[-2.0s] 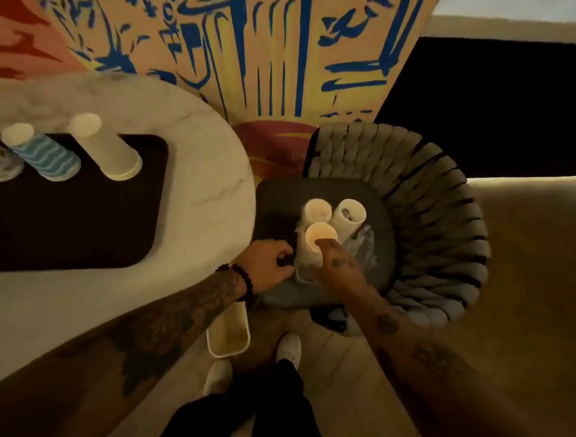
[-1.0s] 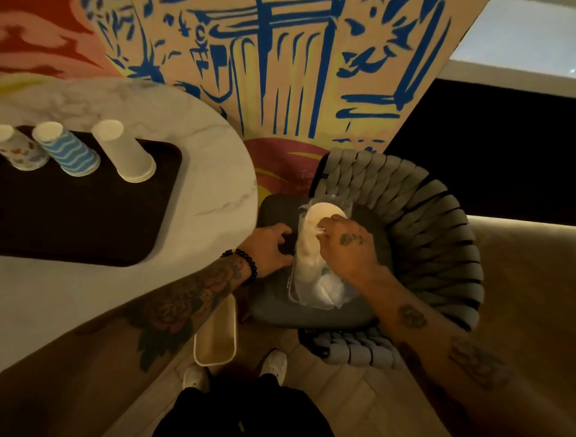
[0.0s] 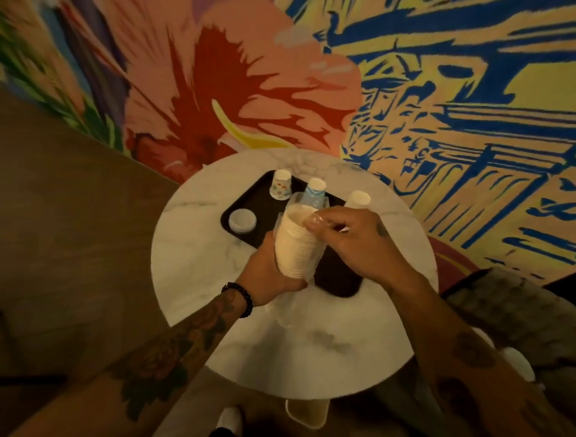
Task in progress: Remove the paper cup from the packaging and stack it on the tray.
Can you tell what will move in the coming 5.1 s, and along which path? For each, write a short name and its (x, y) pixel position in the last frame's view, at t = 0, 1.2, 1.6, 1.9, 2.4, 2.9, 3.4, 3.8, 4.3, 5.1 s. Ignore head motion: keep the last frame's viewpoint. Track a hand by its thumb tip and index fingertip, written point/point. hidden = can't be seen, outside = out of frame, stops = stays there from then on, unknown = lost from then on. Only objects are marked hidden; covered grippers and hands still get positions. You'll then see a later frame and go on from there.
stack of white paper cups in plastic sleeve: (297, 250) (198, 210) (196, 204) (201, 200) (196, 209) (201, 211) stops
stack of lids in clear bag: (473, 405) (473, 405) (473, 405) (473, 405) (473, 405) (473, 405) (473, 405) (473, 405) (473, 404) (463, 291)
left hand: (313, 284)/(283, 220) (214, 240)/(195, 195) (207, 233)/(191, 187) (209, 226)/(195, 179) (177, 217)/(184, 172) (294, 193)/(308, 181) (449, 325)/(458, 321) (487, 376)/(491, 371) (496, 387)/(497, 380) (476, 329)/(469, 267)
right hand: (309, 224)/(307, 221) (187, 223)/(217, 192) (184, 217)/(213, 189) (196, 211)/(221, 186) (207, 223)/(232, 181) (321, 233)/(343, 205) (487, 356)/(504, 347) (504, 413)/(538, 400) (522, 404)/(512, 397) (518, 259)/(516, 257)

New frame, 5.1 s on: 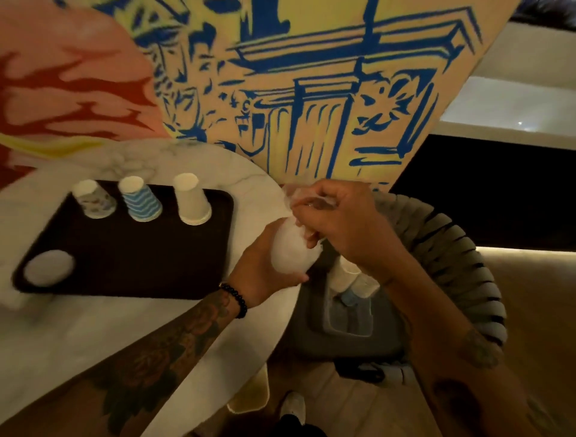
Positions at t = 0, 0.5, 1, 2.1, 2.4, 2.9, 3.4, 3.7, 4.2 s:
stack of lids in clear bag: (294, 245) (54, 317) outside outside stops
tall stack of blue wavy paper cups: (362, 289) (362, 289) (362, 289) (362, 289) (362, 289) (362, 289) (375, 277) (372, 278) (380, 274)
left hand: (310, 279)/(290, 221) (136, 326)/(91, 280) (76, 348)/(42, 307) (81, 385)/(70, 376) (168, 380)/(163, 372) (295, 321)/(293, 316) (356, 284)/(356, 269) (353, 294)/(358, 267) (346, 296)/(349, 270)
right hand: (297, 208)/(293, 208) (109, 268)/(122, 239) (29, 358)/(64, 296) (78, 372)/(107, 319) (169, 364)/(189, 329) (345, 306)/(350, 298) (390, 284)/(394, 272) (381, 287)/(385, 277) (395, 280)/(392, 278)

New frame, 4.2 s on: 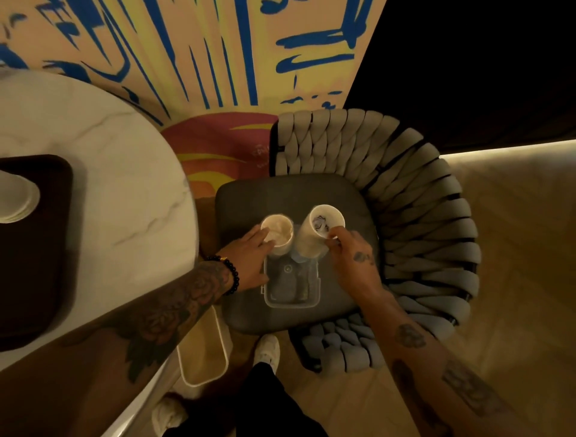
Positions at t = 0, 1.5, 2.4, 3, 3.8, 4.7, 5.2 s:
tall stack of blue wavy paper cups: (317, 232) outside outside outside stops
tall stack of colorful patterned paper cups: (277, 234) (277, 234) (277, 234) (277, 234) (284, 234) (266, 188) outside
clear plastic cup sleeve: hidden hidden hidden hidden (278, 248) (259, 202) outside
left hand: (270, 274)/(275, 235) outside outside unknown
right hand: (331, 244)/(329, 241) outside outside outside (281, 256)/(280, 240) (278, 199)/(277, 193) outside

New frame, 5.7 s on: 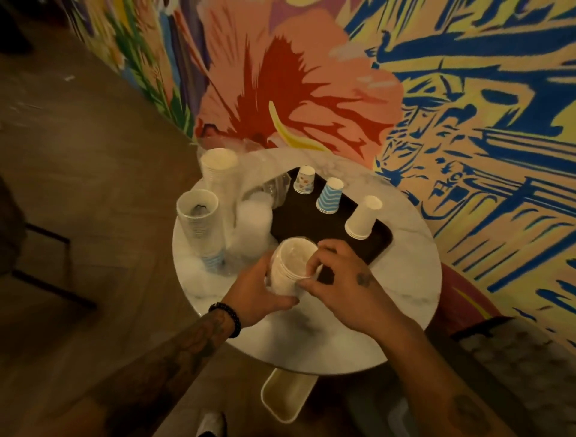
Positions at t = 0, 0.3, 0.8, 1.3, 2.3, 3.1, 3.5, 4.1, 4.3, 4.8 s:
tall stack of colorful patterned paper cups: (291, 266) (265, 266) (266, 265) (265, 269) (266, 280) (282, 277) (281, 274) (280, 276) (285, 272) (280, 279)
clear plastic cup sleeve: (289, 268) (269, 265) (276, 247) (283, 250) (270, 267) (284, 251) (268, 253) (268, 266) (273, 260) (263, 273)
left hand: (301, 301)/(287, 252) (275, 301)/(268, 256) (267, 298)/(264, 255) (261, 307)/(262, 263) (248, 311)/(256, 275) (280, 253)/(273, 245) (258, 252)/(260, 253) (272, 309)/(273, 241) (285, 296)/(278, 247) (282, 317)/(278, 270)
right hand: (299, 282)/(306, 278) (272, 258)/(285, 259) (289, 224)/(284, 226) (280, 291)/(291, 251) (233, 304)/(271, 279) (253, 297)/(288, 269) (254, 298)/(289, 269) (260, 310)/(280, 291) (247, 303)/(278, 296) (259, 314)/(295, 299)

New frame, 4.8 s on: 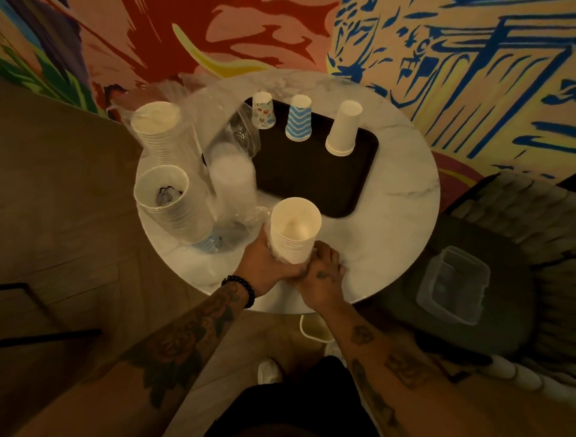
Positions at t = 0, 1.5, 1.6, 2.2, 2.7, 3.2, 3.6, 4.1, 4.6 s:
tall stack of colorful patterned paper cups: (293, 232) (336, 101) (332, 89) (338, 100) (365, 124) (396, 110) (377, 169) (393, 176) (383, 173)
clear plastic cup sleeve: (268, 232) (334, 195) (336, 190) (340, 201) (324, 188) (339, 250) (342, 179) (424, 187) (388, 210)
left hand: (312, 269)/(284, 222) (352, 161)/(334, 110) (352, 152)/(331, 101) (353, 167)/(336, 114) (347, 214)/(324, 140) (322, 230)/(311, 184) (315, 206)/(297, 174) (294, 164)/(296, 176) (275, 225)/(273, 226)
right hand: (282, 273)/(309, 243) (314, 238)/(320, 224) (319, 237)/(322, 229) (346, 162)/(367, 125) (324, 176)/(365, 131) (343, 157)/(389, 105) (361, 222)/(366, 160) (398, 224)/(376, 156) (398, 211)/(369, 150)

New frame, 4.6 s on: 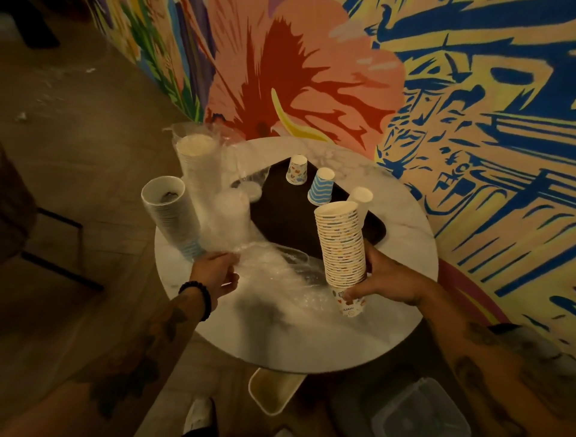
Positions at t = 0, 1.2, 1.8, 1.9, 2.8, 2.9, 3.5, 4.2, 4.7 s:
tall stack of colorful patterned paper cups: (343, 257) (368, 271) (392, 246) (390, 245) (249, 232) (249, 235) (241, 243) stops
clear plastic cup sleeve: (284, 278) (326, 295) (353, 287) (351, 287) (311, 240) (311, 240) (311, 240) (311, 240) hidden
left hand: (239, 259)/(237, 260) (290, 314)/(301, 289) (347, 317)/(334, 293) (352, 315)/(333, 290) (235, 269)/(230, 235) (234, 275)/(230, 235) (189, 280)/(192, 258) (185, 216)/(148, 168) (181, 214)/(159, 164)
right hand: (344, 299)/(341, 232) (356, 310)/(364, 263) (369, 284)/(389, 238) (365, 286)/(384, 239) (239, 270)/(257, 230) (240, 271)/(260, 234) (226, 294)/(230, 285) (160, 184)/(154, 187) (167, 193)/(167, 193)

